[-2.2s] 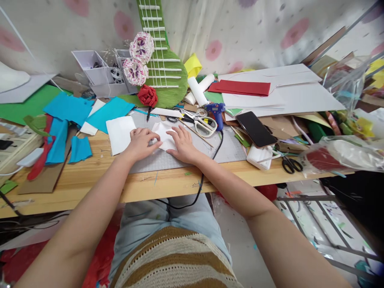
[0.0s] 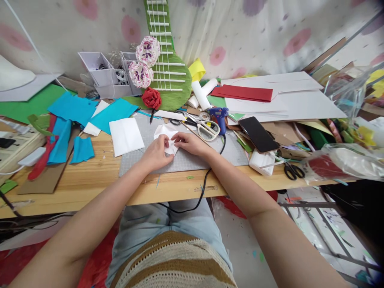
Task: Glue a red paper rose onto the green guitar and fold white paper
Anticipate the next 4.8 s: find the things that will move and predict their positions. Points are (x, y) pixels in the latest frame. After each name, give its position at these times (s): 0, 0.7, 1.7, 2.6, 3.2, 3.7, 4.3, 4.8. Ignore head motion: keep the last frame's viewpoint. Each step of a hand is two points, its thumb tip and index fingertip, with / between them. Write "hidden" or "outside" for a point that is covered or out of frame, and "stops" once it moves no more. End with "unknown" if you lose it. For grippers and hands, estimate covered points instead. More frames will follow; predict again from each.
left hand: (172, 155)/(169, 143) (171, 155)/(170, 142) (169, 151)/(169, 144) (165, 146)/(165, 143) (168, 148)/(168, 146) (172, 153)/(169, 147) stops

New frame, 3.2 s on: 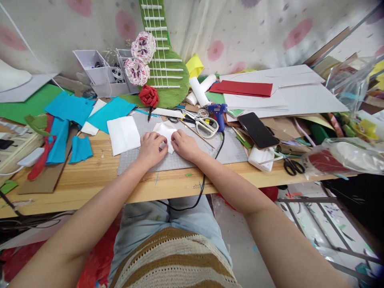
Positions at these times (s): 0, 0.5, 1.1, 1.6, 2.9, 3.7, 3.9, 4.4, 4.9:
left hand: (167, 146)/(167, 144) (170, 151)/(167, 145) (171, 150)/(167, 144) (171, 151)/(167, 144) (172, 151)/(171, 146) (166, 143)/(168, 143) (159, 148)/(161, 146) (159, 146)/(161, 145) (152, 127)/(155, 125)
right hand: (172, 141)/(172, 140) (173, 140)/(172, 139) (173, 140)/(172, 139) (173, 139)/(172, 138) (180, 136)/(181, 126) (177, 134)/(178, 134) (177, 140)/(178, 141) (173, 151)/(173, 148) (164, 155)/(166, 149)

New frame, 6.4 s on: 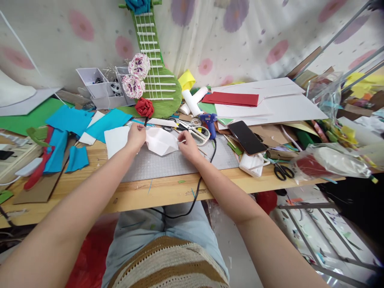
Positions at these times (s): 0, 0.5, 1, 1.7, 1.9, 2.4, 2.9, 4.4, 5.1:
creased white tissue paper: (161, 142) (154, 146) (153, 146) (156, 149) (157, 149) (157, 147) (156, 148) (161, 146) (160, 146)
left hand: (146, 130)/(145, 128) (143, 151)/(137, 138) (141, 147)/(134, 141) (144, 154)/(145, 146) (150, 158)/(152, 157) (152, 155)/(150, 150) (152, 153)/(148, 150) (151, 154)/(163, 156) (148, 156)/(158, 158)
right hand: (182, 146)/(179, 139) (174, 155)/(170, 152) (163, 160)/(163, 152) (171, 153)/(167, 155) (170, 153)/(167, 154) (168, 150)/(167, 148) (169, 151)/(167, 149) (166, 151)/(167, 132) (171, 150)/(170, 129)

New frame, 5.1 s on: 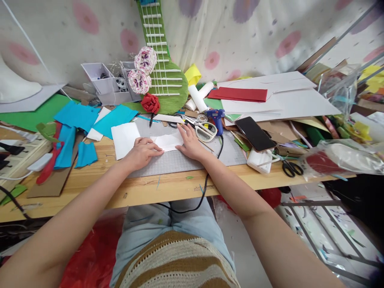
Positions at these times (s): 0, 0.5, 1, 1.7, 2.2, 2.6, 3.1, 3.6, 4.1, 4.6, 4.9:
left hand: (155, 152)/(164, 154) (165, 159)/(171, 152) (157, 160)/(164, 154) (157, 151)/(155, 146) (157, 149)/(154, 145) (158, 150)/(153, 144) (157, 150)/(158, 151) (166, 148)/(159, 150) (165, 149)/(158, 151) (157, 150)/(156, 150) (157, 150)/(156, 150)
right hand: (177, 147)/(177, 125) (174, 148)/(174, 125) (177, 147)/(177, 125) (178, 147)/(176, 147) (176, 147)/(178, 149) (176, 147)/(178, 148) (176, 147)/(178, 148) (175, 148)/(175, 141) (174, 147)/(176, 127) (176, 147)/(179, 123) (164, 150)/(167, 124)

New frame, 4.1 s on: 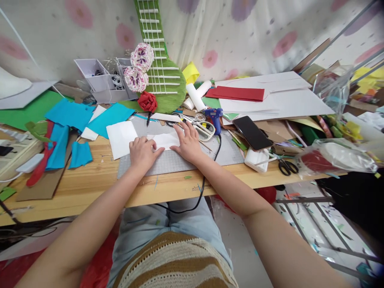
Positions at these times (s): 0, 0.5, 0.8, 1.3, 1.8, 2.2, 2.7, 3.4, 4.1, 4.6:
left hand: (163, 148)/(156, 150) (155, 149)/(154, 149) (155, 149)/(153, 149) (155, 149)/(154, 150) (172, 135)/(176, 131) (172, 133)/(174, 131) unknown
right hand: (172, 147)/(174, 125) (174, 146)/(177, 121) (161, 149)/(164, 123) (176, 148)/(181, 121) (194, 137)/(187, 127) (193, 137)/(189, 126) (176, 143)/(177, 132) (188, 137)/(180, 131) (181, 148)/(180, 148) (182, 148)/(179, 148)

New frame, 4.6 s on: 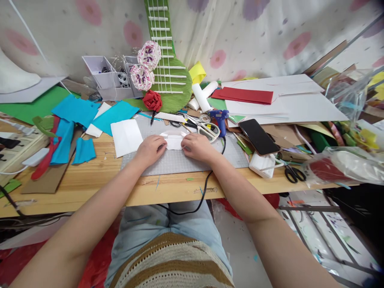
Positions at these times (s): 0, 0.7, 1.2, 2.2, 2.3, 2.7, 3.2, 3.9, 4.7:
left hand: (166, 146)/(168, 146) (163, 149)/(167, 147) (166, 144)/(166, 145) (164, 146)/(165, 143) (164, 146)/(165, 143) (165, 143)/(164, 139) (165, 142)/(164, 137) (168, 143)/(171, 145) (173, 143)/(168, 143)
right hand: (185, 149)/(183, 149) (184, 147)/(182, 148) (183, 146)/(183, 142) (184, 147)/(180, 142) (184, 146)/(181, 143) (183, 144)/(181, 140) (183, 142)/(181, 141) (183, 142)/(180, 141) (178, 142)/(181, 125)

